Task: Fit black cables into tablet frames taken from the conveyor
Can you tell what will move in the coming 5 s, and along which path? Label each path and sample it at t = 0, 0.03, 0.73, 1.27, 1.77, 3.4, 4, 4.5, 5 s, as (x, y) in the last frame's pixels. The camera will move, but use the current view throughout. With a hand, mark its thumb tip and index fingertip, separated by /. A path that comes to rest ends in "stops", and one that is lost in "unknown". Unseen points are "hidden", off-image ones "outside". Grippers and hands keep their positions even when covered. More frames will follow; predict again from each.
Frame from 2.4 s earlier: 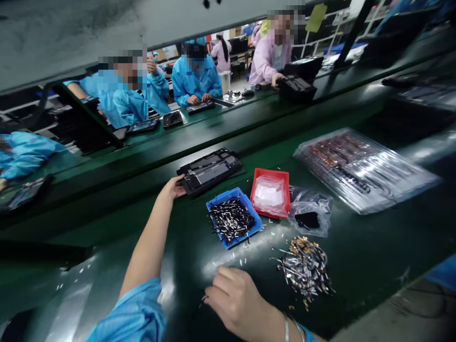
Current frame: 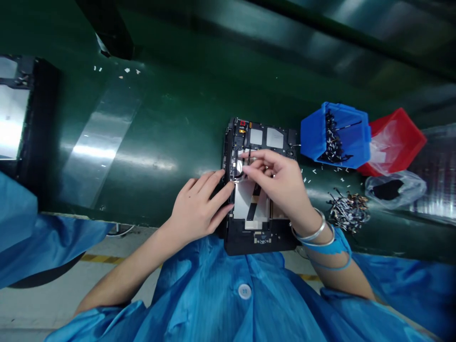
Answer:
open tablet frame on black tray: (261, 185) (261, 185) (261, 185) (261, 185) (261, 185) outside hidden hidden hidden
thin black cable: hidden hidden hidden hidden hidden (386, 154) (380, 150) (377, 163) (341, 189)
left hand: (231, 203)/(233, 183) (232, 202)/(234, 182) (236, 204)/(239, 184) (239, 207)/(240, 182) (238, 206)/(240, 182) outside (219, 65)/(217, 63) (332, 158)/(330, 160) (334, 180)/(339, 186)
right hand: (243, 167)/(240, 157) (244, 163)/(241, 158) (245, 156)/(250, 161) (245, 159)/(247, 161) (256, 174)/(245, 159) (409, 153)/(396, 152) (395, 135)/(392, 139) (420, 159)/(410, 162) (353, 191)/(342, 189)

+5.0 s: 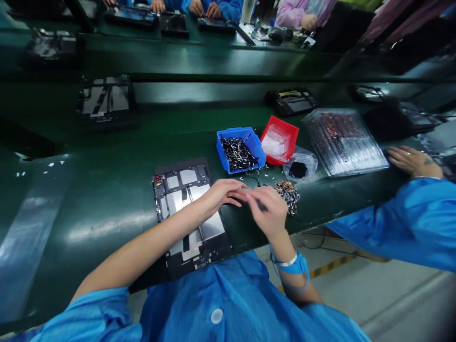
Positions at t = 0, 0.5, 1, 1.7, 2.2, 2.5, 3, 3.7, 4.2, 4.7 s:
thin black cable: (247, 191) (258, 176) (248, 186) (272, 154) (246, 176) (245, 174) (243, 181) (238, 181) (206, 208) (217, 206)
left hand: (243, 185)/(247, 188) (245, 190)/(248, 191) (247, 190)/(248, 191) (237, 178)/(241, 180) (243, 184)/(244, 187) (243, 183)/(242, 186) (243, 187)/(242, 193) (241, 186)/(236, 191) (151, 220)/(159, 226) (143, 232)/(150, 234)
right hand: (251, 190)/(246, 191) (265, 170)/(263, 173) (248, 180)/(248, 183) (279, 147)/(277, 148) (251, 167)/(249, 174) (253, 175)/(249, 177) (245, 185)/(239, 185) (244, 180)/(237, 179) (213, 194)/(211, 197) (221, 199)/(221, 203)

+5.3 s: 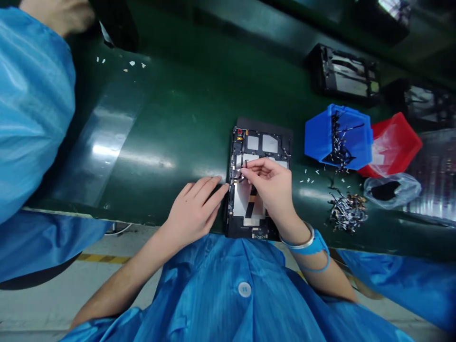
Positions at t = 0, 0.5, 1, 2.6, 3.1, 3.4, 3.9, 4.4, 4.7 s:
open tablet frame on black tray: (259, 182) (259, 182) (259, 182) (264, 156) (242, 21) outside hidden hidden hidden
thin black cable: (239, 173) (241, 169) (244, 164) (234, 130) hidden hidden hidden hidden hidden
thin black cable: hidden hidden hidden hidden (368, 150) (399, 152) (369, 162) (327, 175) (326, 172)
left hand: (217, 201)/(227, 186) (219, 198)/(231, 183) (233, 203)/(238, 182) (219, 189)/(212, 157) (204, 44)/(197, 26) outside (340, 141)/(337, 140) (344, 147)/(333, 173) (310, 172)/(314, 161)
right hand: (241, 169)/(243, 167) (244, 167)/(244, 168) (255, 174)/(249, 173) (302, 176)/(293, 156) (375, 155)/(369, 160) (411, 159)/(403, 164) (396, 171)/(392, 176) (377, 185)/(369, 184) (353, 172)/(338, 169)

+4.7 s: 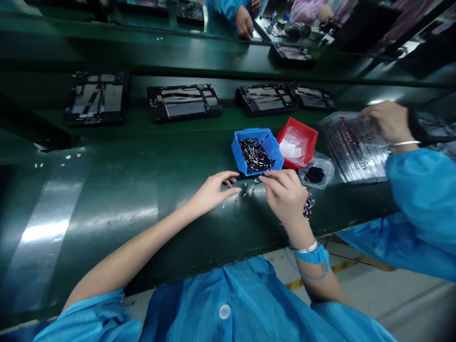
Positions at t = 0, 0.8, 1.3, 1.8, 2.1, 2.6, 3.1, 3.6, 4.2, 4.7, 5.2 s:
open tablet frame on black tray: (185, 101) (185, 101) (185, 101) (185, 101) (185, 101) (185, 101) (162, 93) (143, 87) (210, 77) (212, 89) (203, 100)
open tablet frame on black tray: (266, 99) (266, 99) (266, 99) (266, 99) (266, 99) (266, 99) (266, 99) (266, 99) (266, 99) (238, 101) (232, 120)
thin black cable: (249, 184) (262, 182) (266, 192) (267, 199) (266, 195) (243, 183) (244, 172) (236, 187) (238, 191) (244, 197) (228, 196)
left hand: (238, 189)/(240, 178) (247, 186)/(246, 190) (259, 197)/(256, 207) (258, 199)/(261, 197) (252, 192)/(262, 189) (182, 141)/(181, 122) unknown
right hand: (265, 178)/(256, 179) (283, 179)/(275, 179) (271, 193)/(269, 182) (271, 194)/(270, 199) (276, 186)/(273, 178) (253, 180)/(249, 181) (253, 174)/(246, 170) (246, 181)/(240, 180) (247, 183)/(239, 184) (248, 188)/(240, 192) (238, 189)/(232, 195)

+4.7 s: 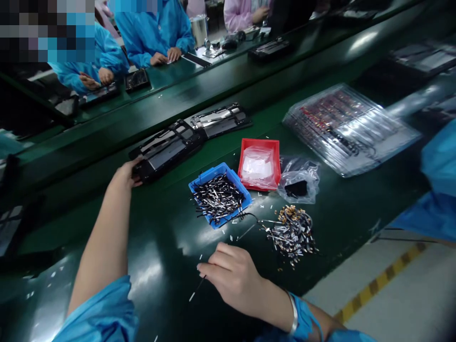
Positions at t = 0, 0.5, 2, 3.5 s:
open tablet frame on black tray: (164, 147) (143, 178) (174, 292) (174, 292)
open tablet frame on black tray: (175, 163) (153, 209) (148, 335) (148, 335)
thin black cable: (201, 282) (194, 274) (143, 306) (143, 303)
left hand: (141, 149)/(140, 147) (116, 199)/(117, 197) outside/(144, 331) outside/(152, 317)
right hand: (202, 269)/(199, 271) (204, 260)/(202, 266) (142, 320)/(136, 300) (145, 305)/(149, 295)

